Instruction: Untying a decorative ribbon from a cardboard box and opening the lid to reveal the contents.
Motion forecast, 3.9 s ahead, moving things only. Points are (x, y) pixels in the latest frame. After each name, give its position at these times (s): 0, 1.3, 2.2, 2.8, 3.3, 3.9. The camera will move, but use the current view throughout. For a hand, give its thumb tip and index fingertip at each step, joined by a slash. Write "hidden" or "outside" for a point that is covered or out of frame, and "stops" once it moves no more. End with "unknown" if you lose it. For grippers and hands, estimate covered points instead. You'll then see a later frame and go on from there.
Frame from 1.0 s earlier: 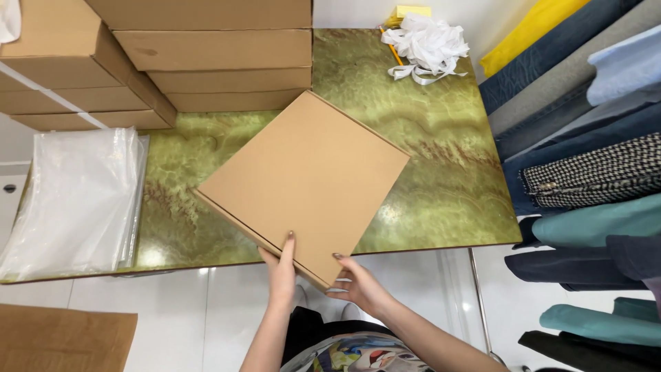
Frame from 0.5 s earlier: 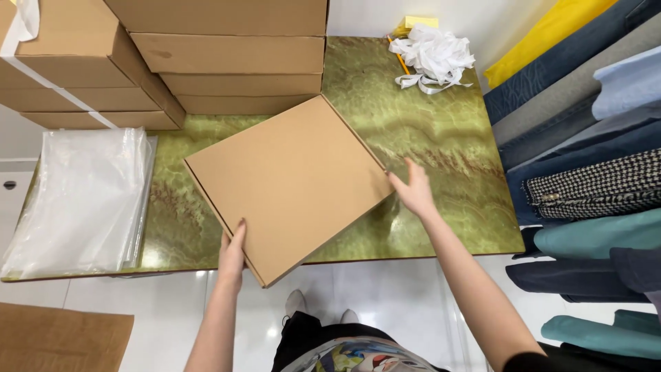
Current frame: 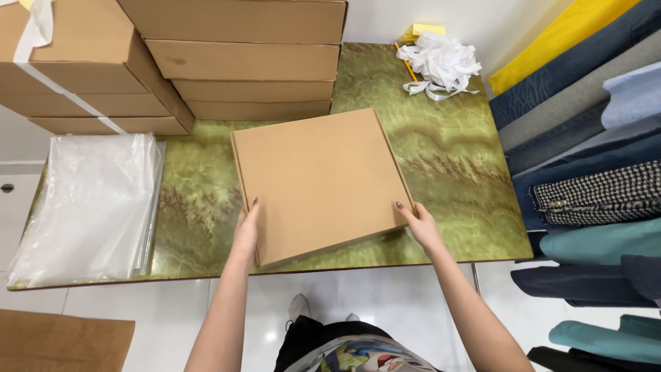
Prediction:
brown cardboard box with hinged lid: (320, 186) (328, 177) (321, 186) (318, 123) (323, 113) (316, 123)
left hand: (260, 196)/(250, 203) (259, 222)/(246, 225) (246, 228)/(234, 261) (239, 90)/(163, 37) (233, 78)/(229, 84) (208, 76)/(200, 79)
right hand: (392, 203)/(402, 203) (395, 216)/(407, 219) (395, 231)/(412, 221) (456, 92)/(481, 56) (417, 72)/(450, 34) (406, 66)/(417, 41)

